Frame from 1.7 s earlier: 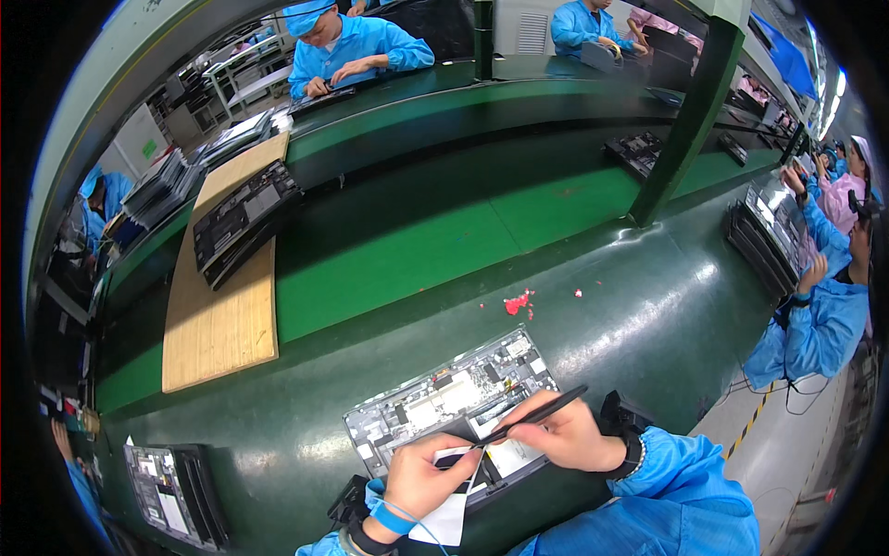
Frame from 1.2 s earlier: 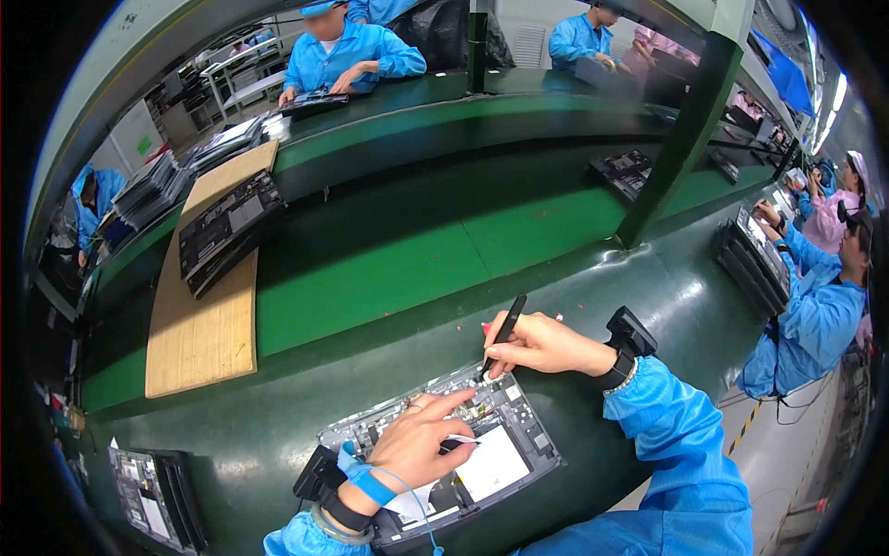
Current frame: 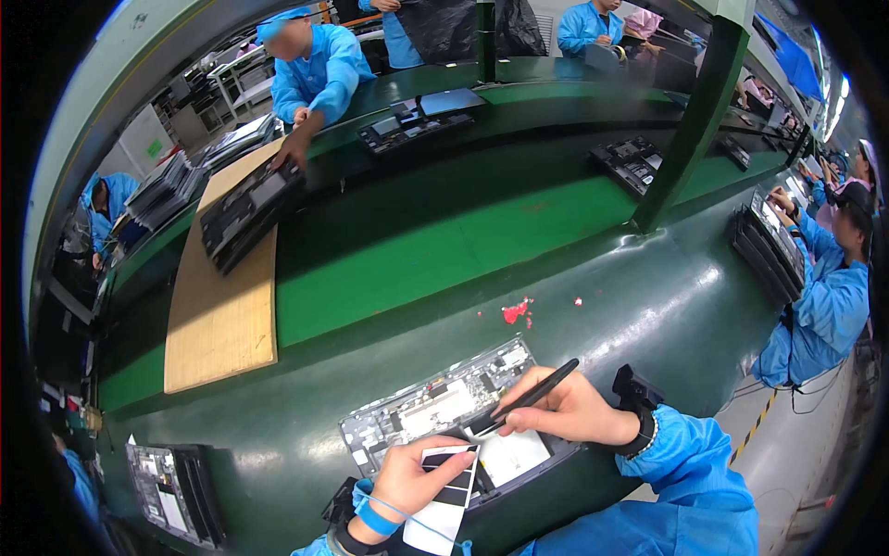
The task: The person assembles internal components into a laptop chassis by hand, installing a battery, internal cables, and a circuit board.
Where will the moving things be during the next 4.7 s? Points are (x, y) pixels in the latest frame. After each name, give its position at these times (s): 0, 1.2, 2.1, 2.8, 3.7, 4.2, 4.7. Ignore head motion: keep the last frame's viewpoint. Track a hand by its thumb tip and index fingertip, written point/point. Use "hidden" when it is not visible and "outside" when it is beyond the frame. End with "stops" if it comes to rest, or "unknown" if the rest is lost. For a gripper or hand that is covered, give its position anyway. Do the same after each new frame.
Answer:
black tweezers: (531, 395) (489, 410) (455, 400) (454, 399) (480, 360) (478, 360) (564, 295)
white sheet of black tape strips: (440, 498) (375, 501) (377, 503) (378, 504) (373, 505) (351, 501) (345, 490)
left hand: (470, 459)/(466, 447) (406, 455)/(404, 449) (405, 455)/(399, 448) (407, 455)/(401, 449) (389, 473)/(387, 467) (343, 465)/(345, 466) (333, 456)/(337, 460)
right hand: (514, 418)/(503, 403) (473, 425)/(477, 414) (426, 409)/(440, 404) (424, 407)/(440, 404) (457, 376)/(466, 366) (453, 375)/(463, 369) (545, 296)/(549, 295)

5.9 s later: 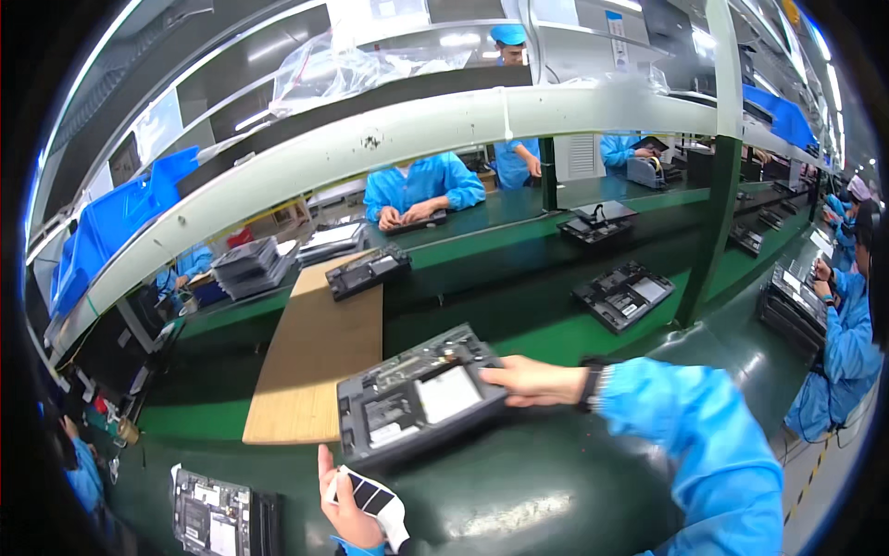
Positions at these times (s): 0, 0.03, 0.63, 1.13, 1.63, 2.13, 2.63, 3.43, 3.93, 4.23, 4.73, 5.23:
black tweezers: hidden hidden hidden hidden (612, 456) (627, 447) (575, 472) (588, 472) (582, 478) (581, 479) (607, 468) (584, 506)
white sheet of black tape strips: (375, 503) (377, 502) (451, 474) (509, 378) (509, 454) outside (514, 547) (504, 554) outside outside (522, 546) (536, 555)
open laptop chassis with battery: (418, 396) (407, 394) (375, 328) stops
open laptop chassis with battery: (624, 295) (624, 295) (596, 304) (532, 325) (527, 477) (534, 501) stops
left hand: (352, 482)/(342, 460) (343, 475)/(331, 453) (454, 468)/(453, 467) (501, 351)/(503, 352) outside (513, 533)/(509, 528) (527, 519)/(520, 515) (529, 524)/(526, 517) (529, 532)/(531, 524) (534, 532)/(534, 523) (527, 521)/(528, 510) (530, 529)/(523, 525)
right hand: (485, 379)/(483, 388) (466, 369)/(467, 381) (635, 281)/(636, 279) (574, 312)/(579, 314) (614, 464)/(604, 434) (603, 464)/(605, 477) (564, 489)/(552, 479) (573, 482)/(576, 478) (562, 490)/(568, 485) (562, 490)/(569, 485) (593, 476)/(591, 464) (553, 523)/(551, 498)

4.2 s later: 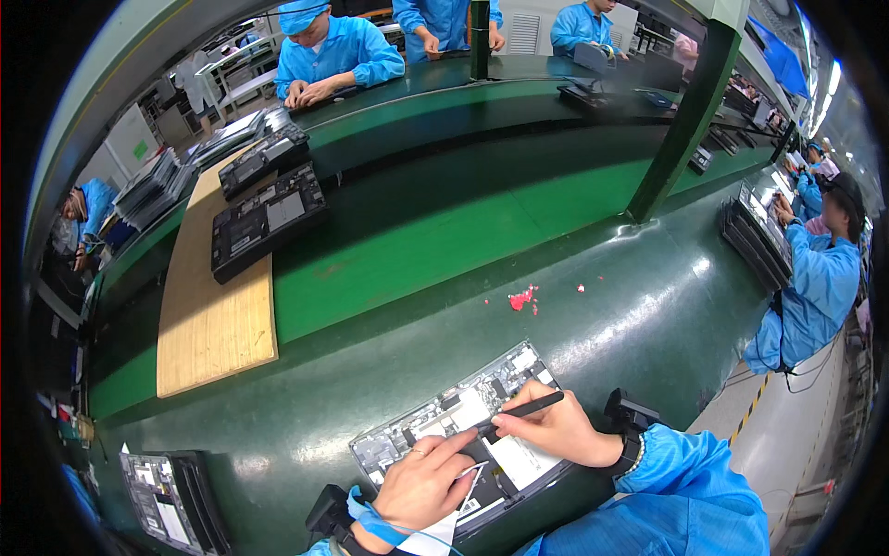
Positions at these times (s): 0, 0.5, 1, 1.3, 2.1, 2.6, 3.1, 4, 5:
black tweezers: (525, 409) (560, 404) (530, 451) (531, 451) (530, 463) (551, 410) (528, 414) (554, 322) (518, 325)
white sheet of black tape strips: (440, 517) (458, 498) (476, 509) (468, 506) (473, 512) (477, 505) (475, 505) (487, 487) (479, 476)
left hand: (471, 476)/(470, 465) (461, 467)/(461, 451) (467, 471)/(458, 465) (464, 468)/(457, 466) (471, 472)/(466, 467) (475, 467)/(468, 465) (480, 465)/(473, 464) (500, 458)/(497, 451) (515, 429)/(499, 424)
right hand: (502, 423)/(511, 415) (542, 414)/(539, 397) (493, 472)/(489, 439) (494, 464)/(491, 435) (491, 470)/(489, 452) (530, 431)/(508, 405) (511, 440)/(493, 424) (542, 340)/(534, 340) (514, 352)/(510, 348)

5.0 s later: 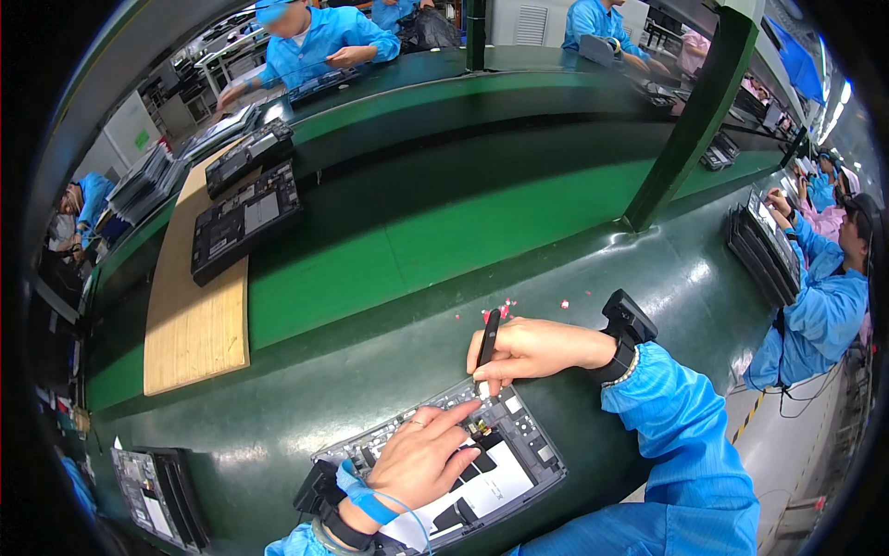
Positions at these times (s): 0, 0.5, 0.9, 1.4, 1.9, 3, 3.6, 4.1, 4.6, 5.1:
black tweezers: (488, 346) (486, 341) (485, 342) (483, 342) (483, 337) (483, 333) (492, 452) (468, 458) (452, 431) (431, 428)
white sheet of black tape strips: (438, 500) (439, 501) (439, 501) (441, 503) (440, 504) (452, 501) (436, 509) (407, 535) (385, 518) (377, 522)
left hand: (478, 456)/(463, 448) (477, 459)/(461, 451) (477, 459)/(461, 451) (476, 459)/(460, 452) (477, 461)/(461, 454) (482, 459)/(465, 447) (432, 484)/(426, 479) (411, 499)/(403, 497) (388, 481)/(380, 475) (381, 491)/(374, 485)
right hand: (481, 376)/(478, 370) (481, 374)/(477, 371) (480, 373)/(476, 372) (478, 371)/(476, 370) (479, 370)/(473, 370) (477, 360)/(473, 358) (467, 474)/(453, 455) (442, 477)/(433, 468) (428, 446)/(434, 430) (399, 440)/(412, 432)

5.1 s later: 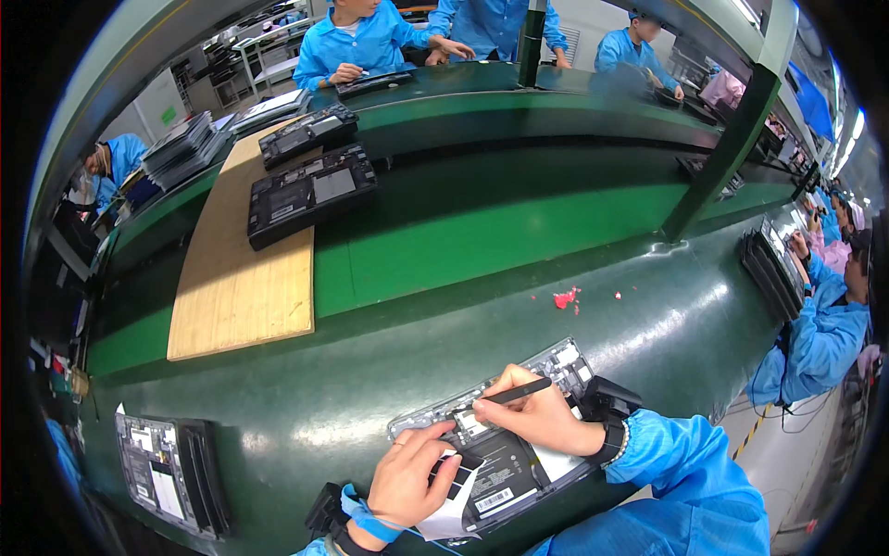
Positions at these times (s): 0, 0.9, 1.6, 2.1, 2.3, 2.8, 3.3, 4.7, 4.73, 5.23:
black tweezers: (511, 395) (647, 357) (513, 229) (433, 166) (493, 244) (532, 367) (522, 389) (569, 350) stops
white sheet of black tape strips: (450, 493) (417, 516) (293, 398) (426, 425) (421, 424) (504, 425) hidden (519, 383) stops
open laptop chassis with battery: (499, 435) (499, 435) (316, 193) (315, 181) stops
left hand: (456, 461)/(449, 454) (408, 482)/(406, 475) (250, 382)/(248, 350) (421, 408)/(417, 405) (413, 405)/(412, 401) (497, 422)/(495, 415) (480, 395)/(476, 399) outside outside unknown
right hand: (481, 406)/(490, 400) (632, 358)/(623, 360) (393, 158)/(392, 174) (420, 173)/(414, 181) (479, 246)/(463, 269) (519, 376)/(509, 389) (510, 416)/(508, 398) (541, 368)/(531, 363) stops

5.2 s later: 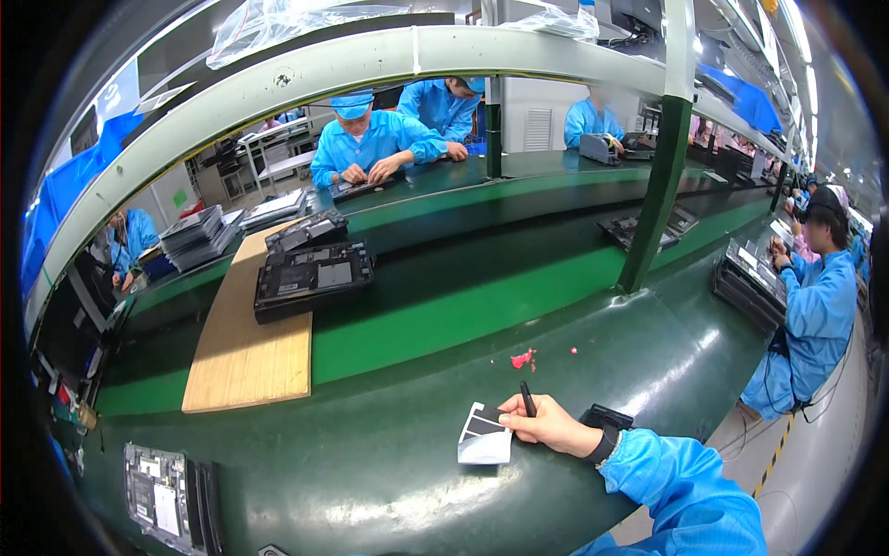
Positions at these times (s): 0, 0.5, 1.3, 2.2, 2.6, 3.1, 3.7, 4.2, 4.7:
black tweezers: (528, 402) (531, 400) (531, 400) (526, 402) (529, 402) (533, 397) (522, 407) (521, 410) (465, 535)
left hand: outside outside outside outside outside (482, 479)/(505, 459) (403, 365)/(406, 348) (405, 396)/(402, 394) (406, 471)/(400, 466)
right hand: (501, 418)/(497, 415) (503, 419)/(498, 415) (505, 418)/(500, 414) (499, 420)/(493, 418) (503, 421)/(499, 418) (505, 416)/(499, 413) (498, 425)/(492, 422) (500, 421)/(496, 405) outside/(439, 544)

